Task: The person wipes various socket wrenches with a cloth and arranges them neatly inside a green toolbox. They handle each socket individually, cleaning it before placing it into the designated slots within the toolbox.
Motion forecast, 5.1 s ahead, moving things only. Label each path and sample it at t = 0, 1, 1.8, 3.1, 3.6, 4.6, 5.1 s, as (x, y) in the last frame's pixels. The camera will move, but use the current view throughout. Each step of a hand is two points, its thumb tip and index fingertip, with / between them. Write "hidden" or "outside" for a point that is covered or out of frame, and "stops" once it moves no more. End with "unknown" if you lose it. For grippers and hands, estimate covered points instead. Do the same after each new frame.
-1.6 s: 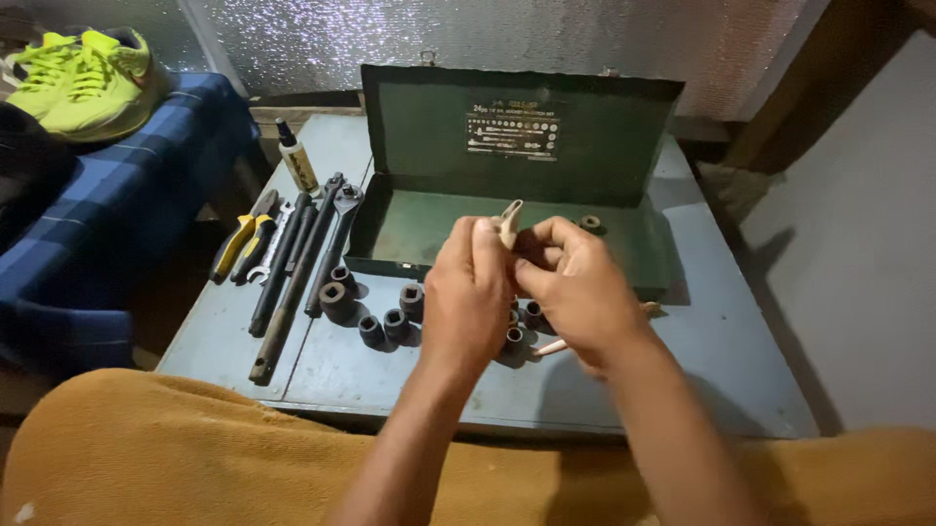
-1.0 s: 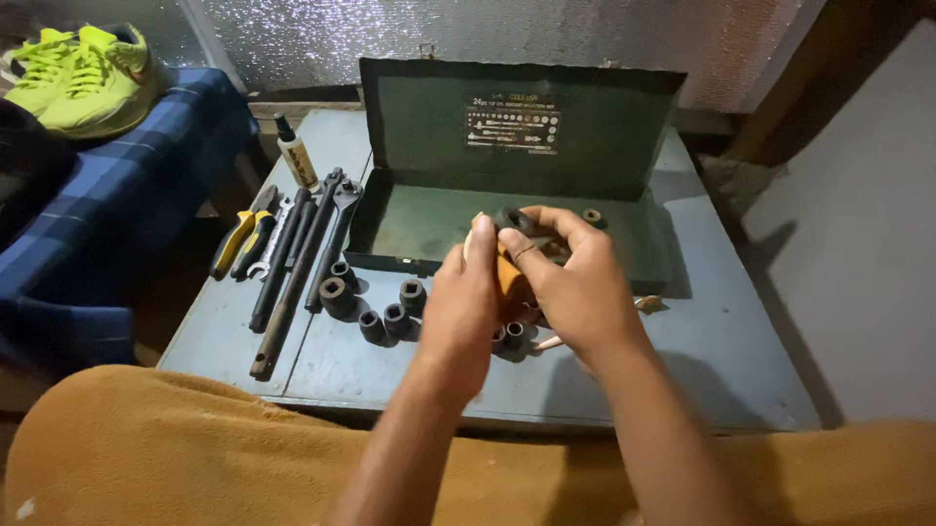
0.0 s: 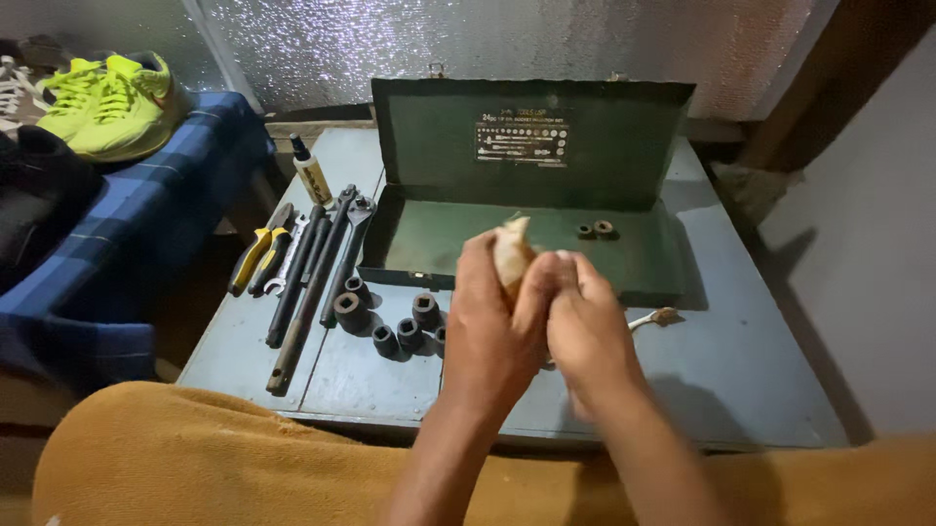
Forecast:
orange and white cloth: (510, 254) (521, 261) (495, 249) (498, 320) (410, 301) (431, 309) (486, 324)
largest black socket: (517, 270) (550, 270) (522, 253) (531, 280) (611, 308) (623, 374) (623, 364)
left hand: (547, 247)/(506, 229) (508, 249)/(529, 269) (501, 249)/(520, 265) (488, 273)/(507, 315) (409, 299)/(414, 279) (453, 308)/(444, 313) (510, 327)/(498, 330)
right hand: (566, 255)/(531, 258) (579, 234)/(526, 259) (530, 255)/(512, 254) (517, 258)/(506, 266) (580, 315)/(590, 309) (592, 367)/(623, 354) (590, 328)/(606, 314)

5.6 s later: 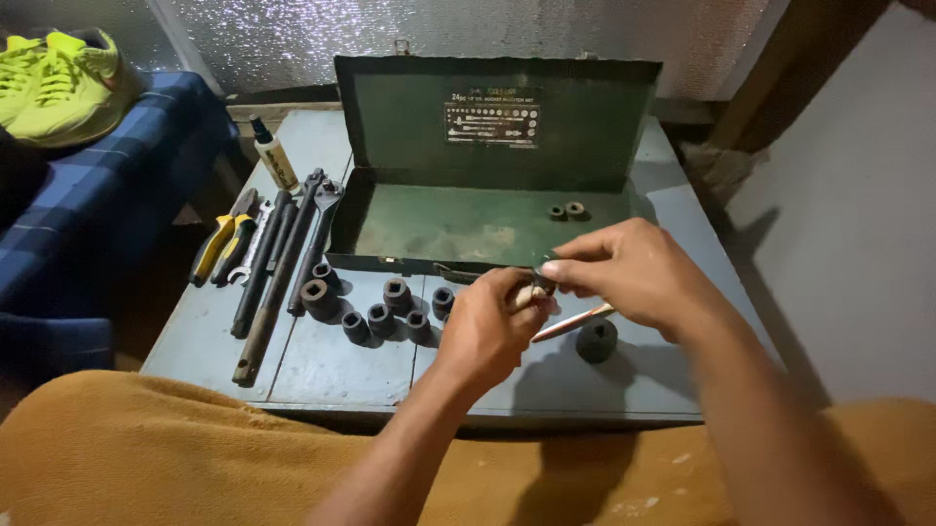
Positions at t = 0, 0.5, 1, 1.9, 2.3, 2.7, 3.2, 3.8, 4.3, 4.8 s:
orange and white cloth: (524, 297) (498, 310) (422, 344) (413, 358) (358, 315) hidden hidden hidden hidden hidden
orange and white toothbrush: (584, 319) (584, 319) (583, 320) (627, 309) (670, 333) stops
green metal toolbox: (494, 186) (494, 186) (494, 186) (494, 186) (494, 186) (494, 186) (491, 186) (487, 199) stops
small black socket adapter: (544, 276) (510, 284) (429, 323) (432, 344) stops
left hand: (553, 304)/(541, 287) (514, 324)/(511, 310) (434, 345)/(423, 325) (434, 365)/(419, 341) (379, 295)/(371, 302) (333, 231)/(323, 242) (328, 247)/(313, 240) (329, 260)/(314, 262) (334, 270)/(314, 276) (322, 268)/(302, 273)
right hand: (548, 271)/(553, 265) (519, 290)/(515, 273) (594, 302)/(600, 296) (636, 294)/(646, 291) (668, 290)/(664, 271) (653, 253)/(663, 267) (647, 263)/(654, 279) (649, 277)/(664, 299) (653, 284)/(663, 306) (650, 282)/(666, 294)

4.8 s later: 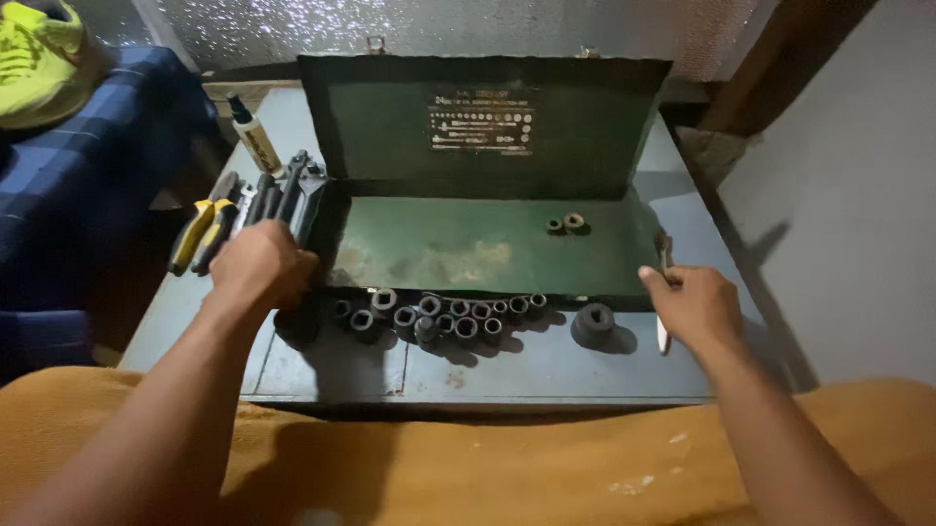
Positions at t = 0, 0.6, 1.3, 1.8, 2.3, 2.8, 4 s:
orange and white cloth: hidden (427, 272) (485, 306) (507, 309) (497, 306) (478, 311) (363, 291)
largest black socket: (592, 324) (583, 323) (612, 247) (610, 225) (618, 215) (616, 200) hidden
left hand: (307, 260)/(286, 265) (437, 248)/(437, 261) (499, 251)/(492, 267) (517, 253)/(511, 273) (505, 252)/(499, 271) (489, 255)/(485, 275) (345, 229)/(354, 230)
right hand: (644, 273)/(660, 285) (580, 337)/(587, 296) (608, 257)/(614, 225) (601, 249)/(607, 207) (606, 226)/(646, 172) (603, 214)/(643, 173) (575, 194)/(596, 162)

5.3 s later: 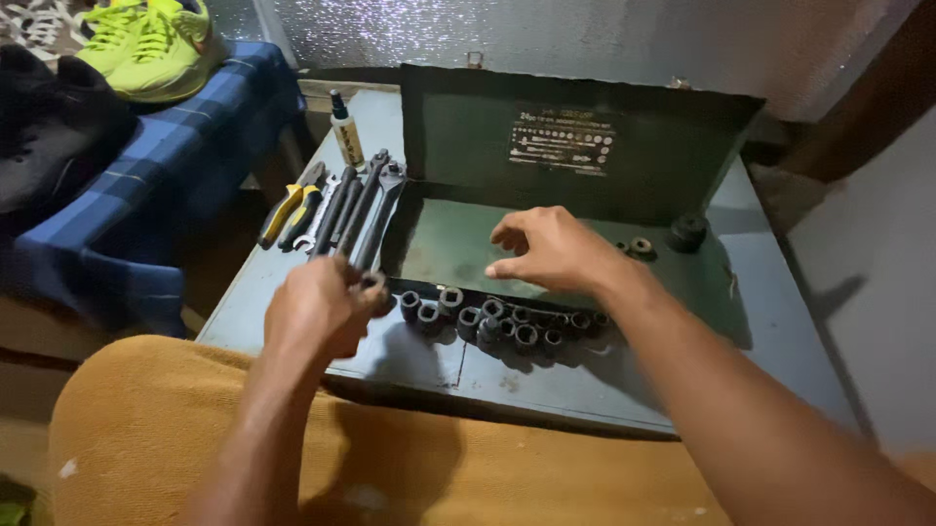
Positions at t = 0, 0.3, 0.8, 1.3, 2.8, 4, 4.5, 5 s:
orange and white cloth: hidden hidden (582, 276) (565, 277) (467, 288) (389, 301) (420, 251) (503, 199)
large black socket: (371, 288) (496, 258) (646, 225) (657, 223) hidden (657, 227) stops
medium black socket: (450, 302) (450, 302) (450, 302) (450, 302) hidden (444, 303) (457, 269) hidden
left hand: (379, 292)/(361, 288) (500, 262)/(481, 263) (617, 251)/(601, 222) (597, 251)/(575, 231) (476, 254)/(476, 253) (406, 286)/(401, 287) (379, 204)/(399, 220) (478, 174)/(494, 208)
right hand: (490, 276)/(499, 240) (512, 276)/(517, 226) (629, 245)/(649, 219) (642, 236)/(668, 214) (644, 203)/(691, 185) (443, 316)/(446, 292) (461, 256)/(461, 245) (524, 208)/(504, 188)

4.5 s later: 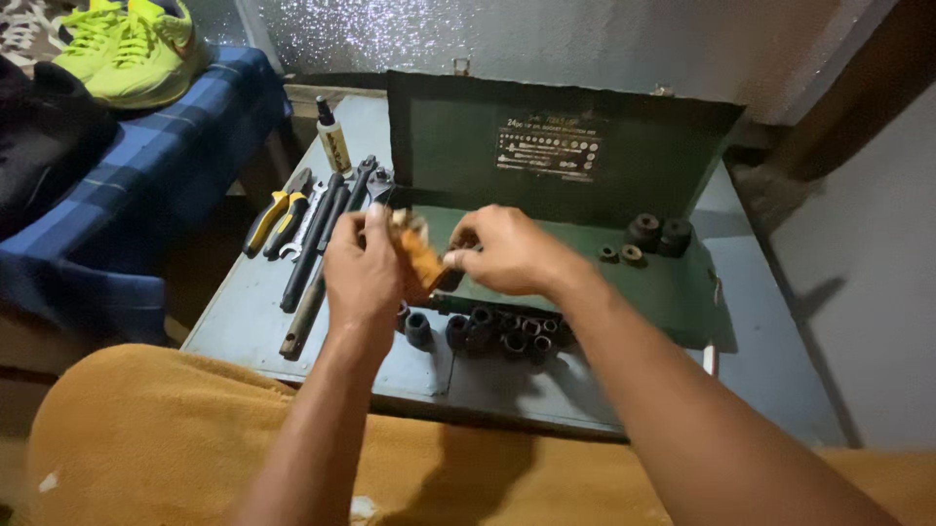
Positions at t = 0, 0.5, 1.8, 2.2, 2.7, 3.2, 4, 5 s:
orange and white cloth: (415, 254) (498, 202) (544, 266) (528, 278) (510, 275) (484, 273) (501, 283) (465, 275)
medium black socket: (452, 272) hidden (566, 264) (553, 263) (593, 237) (592, 225) (619, 224) (623, 226)
left hand: (374, 207)/(394, 224) (474, 178)/(489, 211) (523, 228)/(544, 293) (505, 249)/(545, 277) (496, 236)/(509, 260) (472, 238)/(482, 262) (493, 248)/(500, 271) (441, 243)/(461, 265)
right hand: (456, 259)/(456, 249) (520, 211)/(500, 192) (580, 267)/(571, 247) (572, 265)/(566, 244) (592, 235)/(595, 223) (584, 231)/(628, 190) (598, 234)/(648, 216) (606, 238)/(646, 219)

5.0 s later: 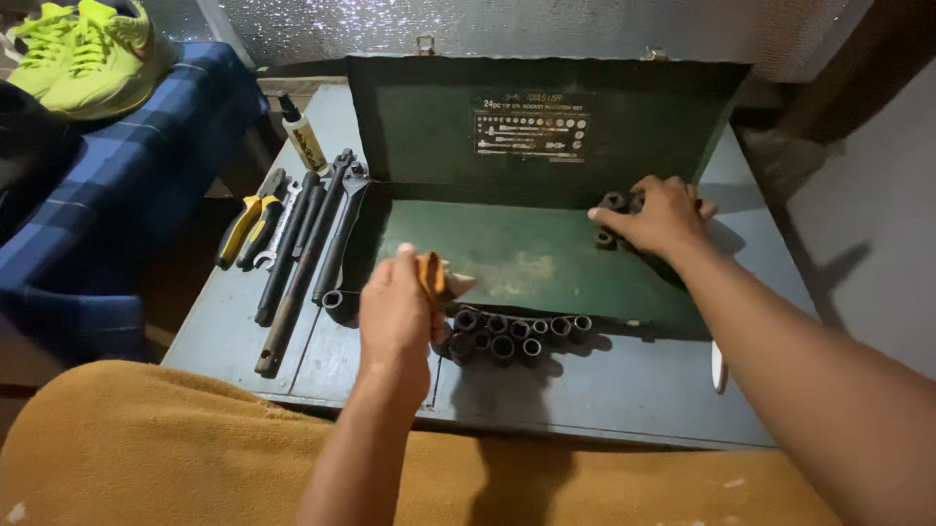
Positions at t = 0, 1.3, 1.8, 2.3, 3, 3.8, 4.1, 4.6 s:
orange and white cloth: (436, 281) (310, 318) (295, 324) (289, 337) (367, 348) (369, 332) (398, 282) (467, 251)
small black socket: (397, 337) (397, 337) (397, 337) (397, 337) (397, 337) (385, 314) (425, 271) (556, 248)
left hand: (406, 248)/(430, 270) (335, 316)/(339, 300) (316, 308)/(322, 308) (306, 333)/(311, 313) (393, 352)/(382, 312) (389, 329)/(384, 305) (434, 281)/(420, 255) (497, 255)/(481, 243)
right hand: (597, 220)/(640, 195) (462, 363)/(454, 329) (434, 351)/(444, 309) (453, 280)/(444, 269) (484, 302)/(467, 286) (479, 303)/(465, 276) (455, 302)/(439, 238) (546, 266)/(560, 231)

